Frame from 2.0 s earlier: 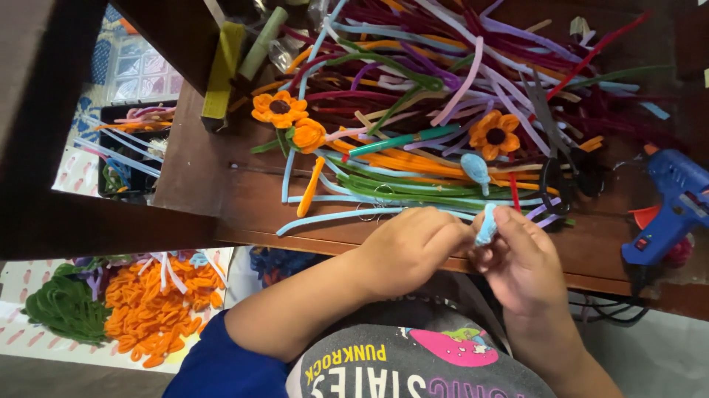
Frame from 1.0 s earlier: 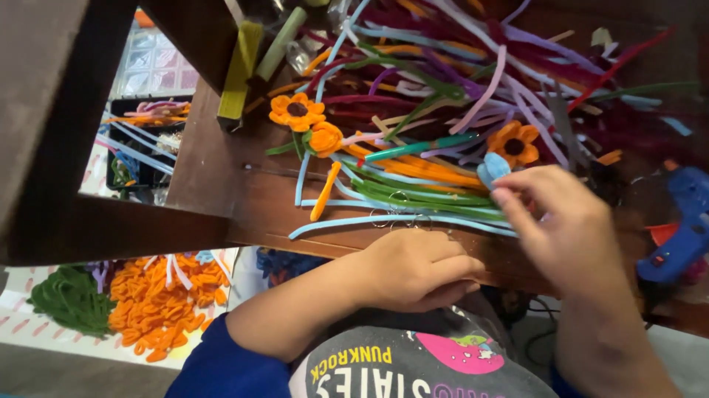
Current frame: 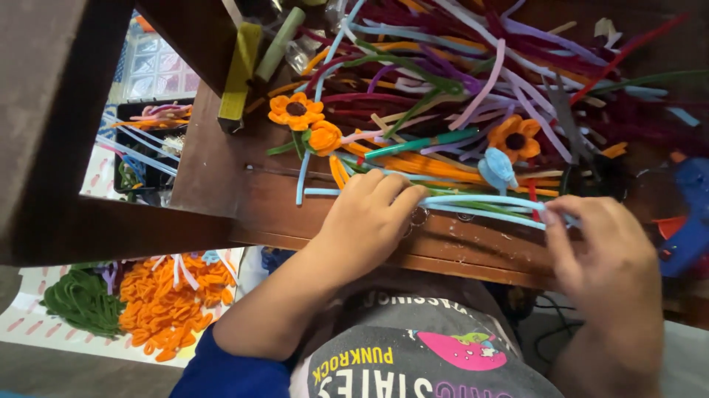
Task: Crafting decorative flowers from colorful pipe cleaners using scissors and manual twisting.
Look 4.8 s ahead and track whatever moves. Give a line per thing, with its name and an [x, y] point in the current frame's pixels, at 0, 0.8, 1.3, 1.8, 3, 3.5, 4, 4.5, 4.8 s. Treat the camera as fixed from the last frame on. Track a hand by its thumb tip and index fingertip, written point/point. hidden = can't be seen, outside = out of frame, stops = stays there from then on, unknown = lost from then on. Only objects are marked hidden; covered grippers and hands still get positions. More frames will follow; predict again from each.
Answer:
long light blue pipe cleaner: [445, 202] [484, 193] [523, 222] [482, 255] [519, 244] [489, 225] [465, 211] [456, 217] [457, 220]
folded orange pipe cleaner: [339, 172] [354, 177] stops
left hand: [409, 200]/[419, 194] [350, 155]/[345, 146] [364, 175]/[381, 175] [498, 214]/[512, 194] [439, 165]/[446, 162] [436, 163]/[443, 159] [439, 163]/[449, 164] [435, 151]/[443, 157] [435, 160]/[443, 164]
right hand: [552, 213]/[554, 209] [608, 230]/[608, 230] [706, 208]/[699, 205] [529, 227]/[534, 210] [585, 215]/[527, 208] [524, 236]/[511, 288] [495, 241]/[488, 280] [467, 259]/[456, 246] [466, 264]/[471, 267]

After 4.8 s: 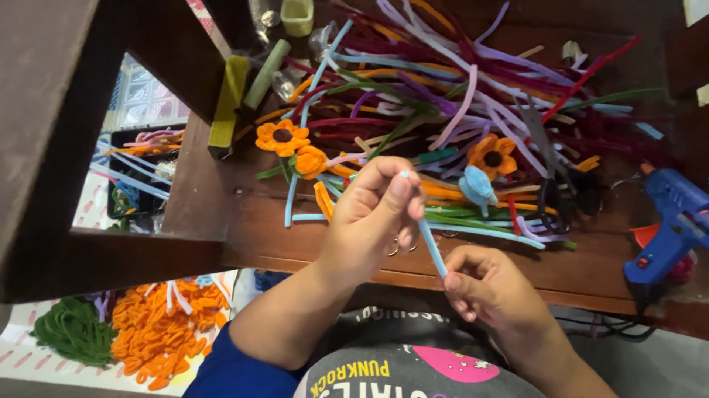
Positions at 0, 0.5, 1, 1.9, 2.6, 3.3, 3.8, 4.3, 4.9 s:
long light blue pipe cleaner: [429, 238] [474, 229] [450, 191] [429, 166] [471, 186] [453, 176] [474, 194] [520, 222] [516, 229]
black-handled scissors: [551, 160] [551, 160] [556, 162] [485, 254] [509, 230] [565, 196] [535, 159] stops
left hand: [403, 182]/[412, 185] [449, 224]/[467, 212] [432, 209]/[442, 188] [413, 189]/[414, 178] [430, 206]/[454, 185] [420, 184]/[439, 167] [446, 212]/[455, 197] [451, 240]/[464, 220] [454, 249]/[469, 241]
right hand: [444, 279]/[451, 281] [486, 242]/[490, 238] [555, 207]/[573, 160] [524, 308]/[450, 269] [542, 274]/[478, 252] [550, 249]/[538, 197] [538, 221]/[543, 201] [586, 219]/[573, 204] [550, 230]/[550, 199]

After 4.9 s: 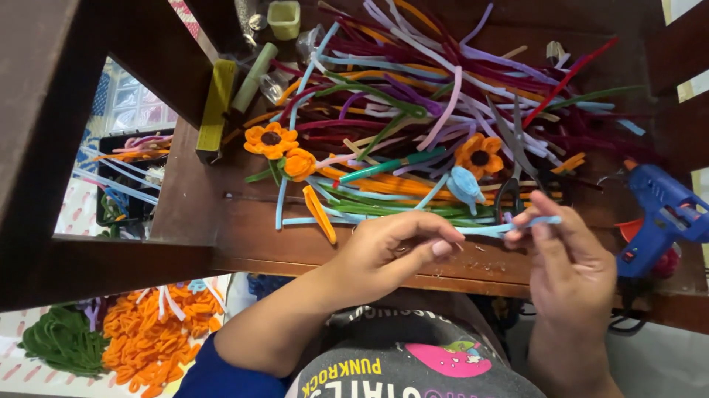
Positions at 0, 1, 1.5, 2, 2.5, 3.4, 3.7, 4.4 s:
long light blue pipe cleaner: [504, 228] [469, 252] [457, 241] [448, 238] [442, 238] [460, 249] [464, 250] [466, 244]
left hand: [442, 249]/[458, 241] [466, 241]/[476, 230] [442, 210]/[451, 205] [430, 210]/[433, 211] [429, 219]/[432, 216] [449, 225]/[450, 224] [461, 238]/[464, 233] [458, 245]/[465, 238]
right hand: [538, 228]/[537, 197] [479, 248]/[483, 242] [471, 246]/[464, 248] [460, 259]/[459, 266] [451, 266]/[456, 253] [464, 259]/[452, 255] [462, 258]/[459, 267] [462, 253]/[463, 266]

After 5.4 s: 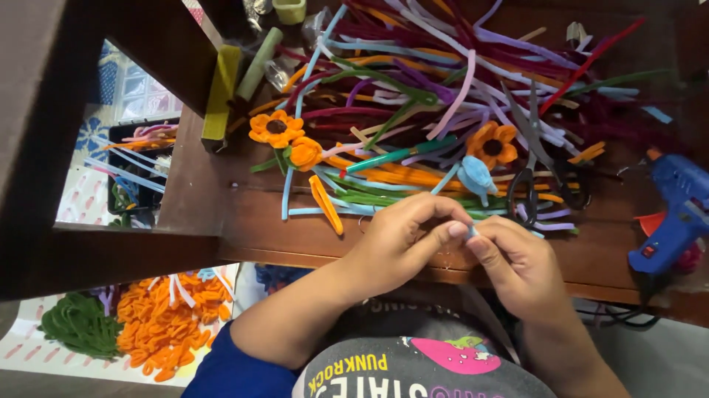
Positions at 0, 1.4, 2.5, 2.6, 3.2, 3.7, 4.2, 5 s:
long light blue pipe cleaner: [471, 231] [366, 153] [431, 184] [438, 188] [478, 216] [471, 210] [472, 214] [478, 224]
short light blue pipe cleaner piece: [445, 179] [457, 173] [489, 201] [491, 206] [463, 205] [477, 212] [482, 218] [525, 207]
left hand: [460, 225]/[467, 217] [361, 172]/[368, 155] [419, 204]/[422, 185] [427, 208]/[428, 192] [466, 235]/[467, 223] [468, 222]/[476, 216] [463, 225]/[464, 220] [463, 233]/[479, 219]
right hand: [475, 236]/[464, 251] [499, 192]/[499, 182] [518, 216]/[523, 213] [515, 218]/[517, 215] [492, 219]/[488, 202] [503, 233]/[517, 202] [517, 209]/[510, 189] [562, 183]/[551, 179]

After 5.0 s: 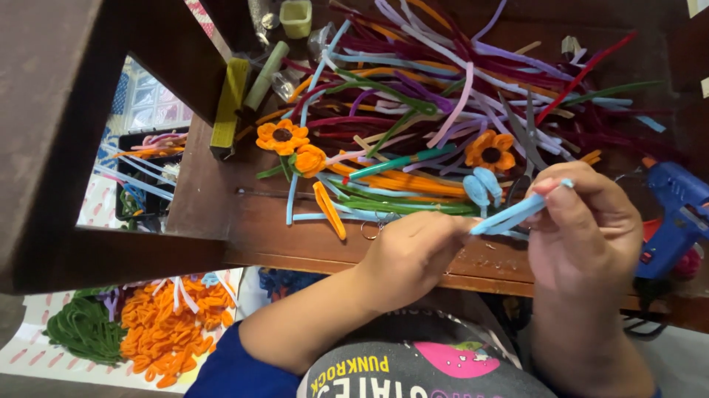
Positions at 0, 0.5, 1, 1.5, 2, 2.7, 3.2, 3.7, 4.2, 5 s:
long light blue pipe cleaner: [475, 230] [482, 237] [483, 236] hidden hidden hidden hidden [489, 243] stops
short light blue pipe cleaner piece: [515, 211] [506, 222] [515, 218] [498, 216] [498, 218] [492, 244] [512, 234] [510, 238] [511, 225] [511, 222]
left hand: [461, 239]/[476, 225] [472, 243]/[494, 243] [476, 244]/[483, 234] [464, 230]/[467, 236] [468, 239]/[468, 242] [476, 256]/[467, 260] [476, 253]/[481, 252] [476, 252]/[479, 239] [473, 243]/[481, 228] [471, 240]/[466, 236]
right hand: [555, 190]/[544, 186] [533, 204]/[520, 203] [555, 195]/[542, 192] [488, 235]/[488, 226] [495, 238]/[502, 238] [501, 247]/[498, 229] [501, 255]/[509, 258] [517, 233]/[501, 225] [503, 232]/[491, 231] [512, 234]/[504, 223]

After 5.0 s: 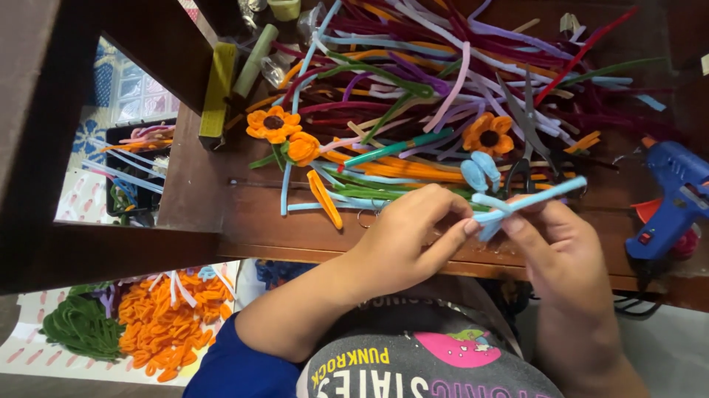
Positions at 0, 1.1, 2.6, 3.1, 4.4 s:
short light blue pipe cleaner piece: [512, 206] [490, 211] [484, 204] [489, 202] [465, 210]
left hand: [472, 226]/[466, 221] [470, 221]/[480, 214] [475, 212]/[480, 203] [475, 213]/[483, 200] [477, 211]/[480, 207]
right hand: [512, 218]/[504, 207] [486, 242]/[475, 238] [483, 232]/[476, 250] [481, 226]/[470, 249] [480, 224]/[478, 225]

